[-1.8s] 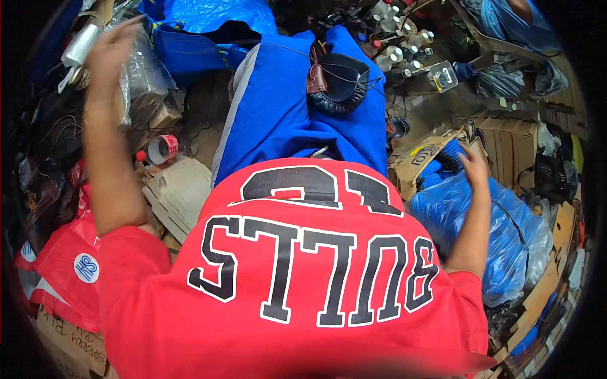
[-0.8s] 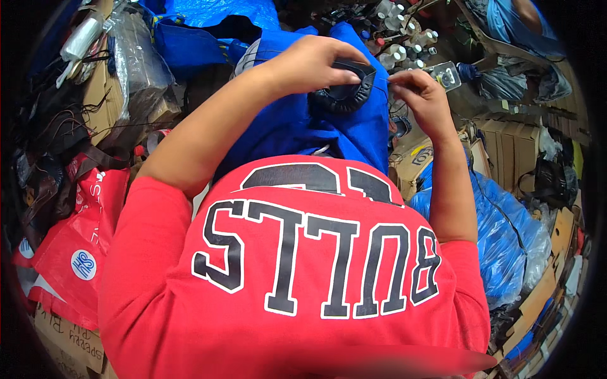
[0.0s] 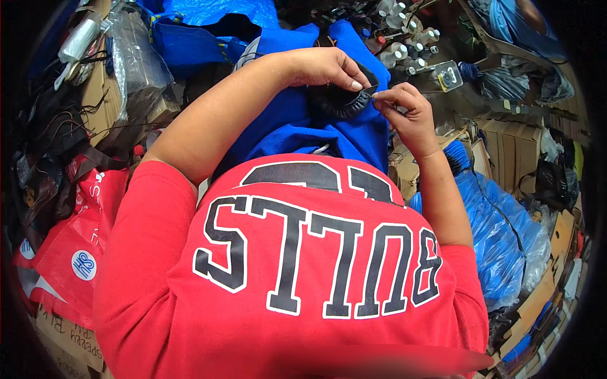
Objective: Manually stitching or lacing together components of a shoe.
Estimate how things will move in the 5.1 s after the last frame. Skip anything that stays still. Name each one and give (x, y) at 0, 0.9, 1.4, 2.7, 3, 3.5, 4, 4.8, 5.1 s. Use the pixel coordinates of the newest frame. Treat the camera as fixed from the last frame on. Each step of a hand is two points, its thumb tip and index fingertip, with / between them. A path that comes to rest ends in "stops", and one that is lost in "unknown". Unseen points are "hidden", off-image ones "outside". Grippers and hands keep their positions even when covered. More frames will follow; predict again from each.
dark stitching thread: (261, 54) (272, 57) (400, 94) (273, 43) (287, 45) (286, 49) (286, 37) (279, 29) (280, 29)
steel sewing needle: (371, 96) (366, 84) hidden hidden hidden (338, 125) hidden hidden hidden
steel sewing needle: hidden hidden (372, 96) hidden hidden (372, 118) (376, 121) (375, 87) (374, 95)
left hand: (362, 92)/(367, 89) (357, 93)/(360, 81) (268, 68)/(258, 64) (317, 108)/(322, 92) (330, 121)/(339, 105) (332, 122)/(336, 111) (370, 98)/(366, 88) (366, 80)/(371, 79) (363, 86)/(372, 86)
right hand: (379, 106)/(376, 97) (370, 108)/(369, 103) (522, 158)/(512, 131) (363, 98)/(374, 105) (366, 96)/(376, 107) (378, 126)/(397, 137) (385, 132)/(403, 149) (394, 99)/(386, 91) (392, 100)/(385, 95)

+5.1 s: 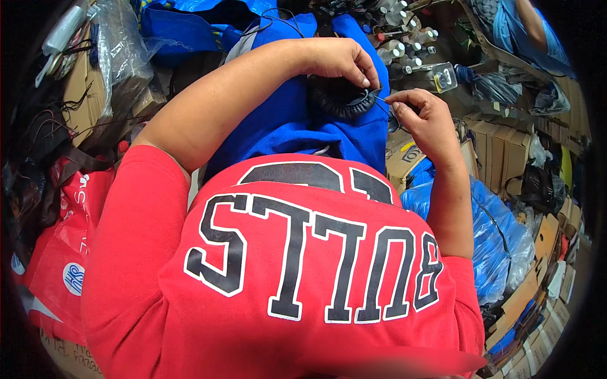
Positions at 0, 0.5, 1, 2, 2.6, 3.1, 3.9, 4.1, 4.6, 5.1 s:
black and brown leather shoe: (342, 90) (343, 92) (342, 92) (339, 93) (348, 88) (350, 93) (345, 96) (342, 102) (348, 93) (347, 94)
dark stitching thread: (285, 21) (280, 20) (278, 21) (284, 20) (285, 33) (290, 33) (291, 27) (298, 26) (293, 29) (296, 30)
steel sewing needle: hidden hidden hidden hidden (343, 95) (353, 95) stops
steel sewing needle: (379, 99) (377, 99) (372, 97) (367, 95) (366, 99) (365, 103) (365, 102) (365, 101) (365, 101) hidden
left hand: (367, 88)/(375, 87) (367, 88)/(375, 88) (367, 89)/(374, 89) (359, 91)/(369, 89) (326, 93)/(336, 88) (337, 91)/(350, 90) (341, 89)/(352, 88) (352, 88)/(358, 93) (335, 87)/(347, 86) (331, 89)/(345, 88)
right hand: (397, 105)/(389, 98) (391, 108)/(384, 103) (387, 110)/(384, 101) (378, 109)/(374, 96) (377, 124)/(371, 107) (381, 113)/(369, 103) (380, 112)/(368, 103) (377, 110)/(367, 100) (378, 116)/(368, 103) (377, 117)/(367, 103)

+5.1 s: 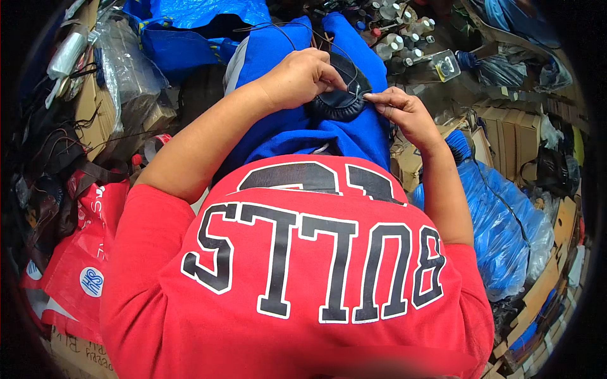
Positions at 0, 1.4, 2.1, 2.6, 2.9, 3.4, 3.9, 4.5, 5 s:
dark stitching thread: (286, 35) (297, 36) (299, 32) (375, 100) (378, 100) (382, 77) (320, 44) (393, 105) (342, 57)
steel sewing needle: (351, 93) (361, 92) (376, 92) (381, 87) (376, 86) (377, 83) (430, 101) (491, 132) hidden
steel sewing needle: hidden (367, 93) (349, 86) hidden hidden hidden hidden (337, 98) hidden
left hand: (328, 87)/(341, 85) (350, 95)/(352, 87) (333, 86)/(336, 81) (348, 90)/(349, 84) (346, 89)/(347, 84) (340, 88)/(342, 84) (326, 87)/(328, 84) (319, 94)/(324, 92) (325, 101)/(331, 97)
right hand: (377, 110)/(366, 97) (367, 102)/(363, 91) (381, 100)/(382, 100) (382, 114)/(381, 110) (399, 113)/(398, 109) (405, 78)/(406, 72) (380, 97)/(375, 94) (524, 161)/(520, 150) (357, 82)/(370, 78)

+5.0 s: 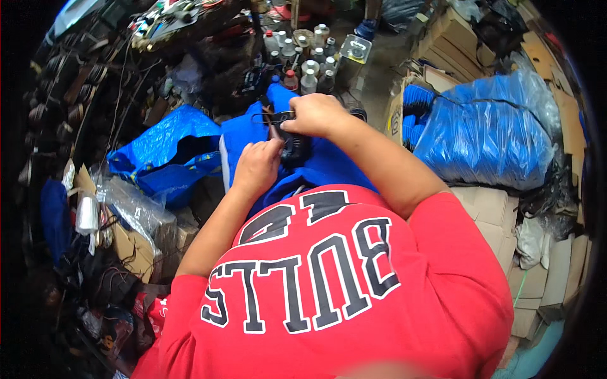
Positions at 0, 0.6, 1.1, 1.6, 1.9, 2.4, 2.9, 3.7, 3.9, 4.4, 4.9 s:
dark stitching thread: (266, 117) (243, 149) (317, 117) (246, 144) (323, 123) (322, 121) (229, 142) (235, 141) (335, 100) (258, 123) (246, 123)
steel sewing needle: hidden hidden hidden hidden hidden (313, 120) (314, 127) (296, 117) (261, 159) hidden hidden
left hand: (279, 154)/(280, 148) (209, 166)/(211, 164) (260, 138)/(261, 144) (112, 205)/(107, 205) (259, 139)/(262, 122) (306, 126)/(304, 124) (306, 127)/(312, 123) (301, 131)/(294, 114) (265, 162)/(259, 152) (197, 94)/(206, 117) (187, 130)/(192, 131)
right hand: (287, 125)/(297, 114) (298, 129)/(299, 131) (360, 87)/(337, 98) (497, 77)/(499, 75) (359, 109)/(347, 97) (325, 116)/(320, 113) (327, 131)/(319, 126) (328, 125)/(328, 126) (417, 59)/(404, 59) (413, 131)/(425, 137) (421, 87)/(419, 81)

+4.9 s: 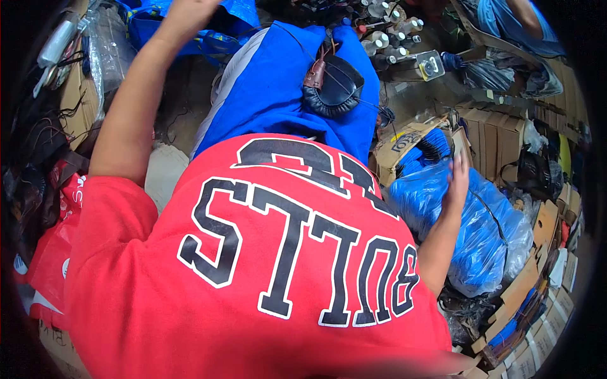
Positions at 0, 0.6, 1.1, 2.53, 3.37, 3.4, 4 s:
black and brown leather shoe: (332, 85) (340, 89) (340, 92) (331, 99) (330, 99) (330, 99) (338, 93)
dark stitching thread: (296, 40) (258, 53) (273, 59) (289, 31) (285, 33) (285, 33) (276, 41)
steel sewing needle: (368, 103) (368, 121) hidden (353, 104) (353, 107) (353, 108) hidden
left hand: outside/(234, 5) (311, 107)/(320, 96) (317, 120)/(323, 107) (347, 97)/(357, 100) (342, 101)/(354, 100) (342, 100)/(354, 99) (316, 95)/(328, 94)
right hand: (456, 152)/(456, 145) (357, 104)/(360, 111) (358, 114)/(376, 128) (365, 124)/(363, 115) (360, 118)/(355, 108) (358, 118)/(355, 108) (361, 129)/(355, 113)

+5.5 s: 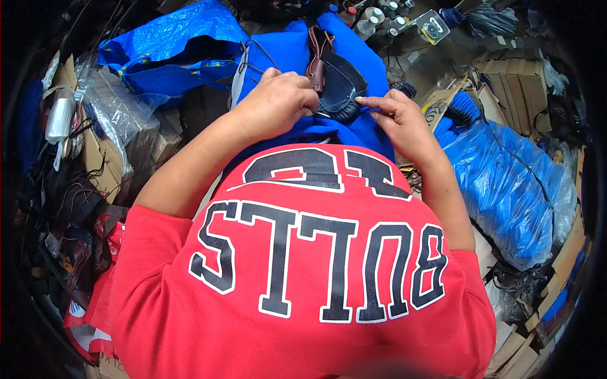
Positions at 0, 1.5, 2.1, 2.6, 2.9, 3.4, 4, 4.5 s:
dark stitching thread: (264, 53) (265, 52) (257, 67) (264, 70) (268, 67) (272, 43) (274, 42) (346, 77)
steel sewing needle: (322, 115) (350, 97) (350, 94) (350, 91) (349, 93) (373, 95) (377, 95) hidden
steel sewing needle: hidden hidden hidden hidden (359, 96) (346, 94) (320, 87) (298, 83)
left hand: (306, 112)/(309, 107) (331, 95)/(341, 94) (342, 94)/(351, 91) (339, 96)/(343, 89) (347, 99)/(347, 91) (333, 93)/(334, 87) (345, 94)/(345, 90) (278, 82)/(277, 82)
right hand: (374, 115)/(361, 98) (378, 105)/(365, 100) (375, 111)/(361, 98) (369, 107)/(362, 93) (364, 102)/(361, 93) (380, 105)/(381, 103) (403, 81)/(404, 76) (389, 107)/(389, 104)

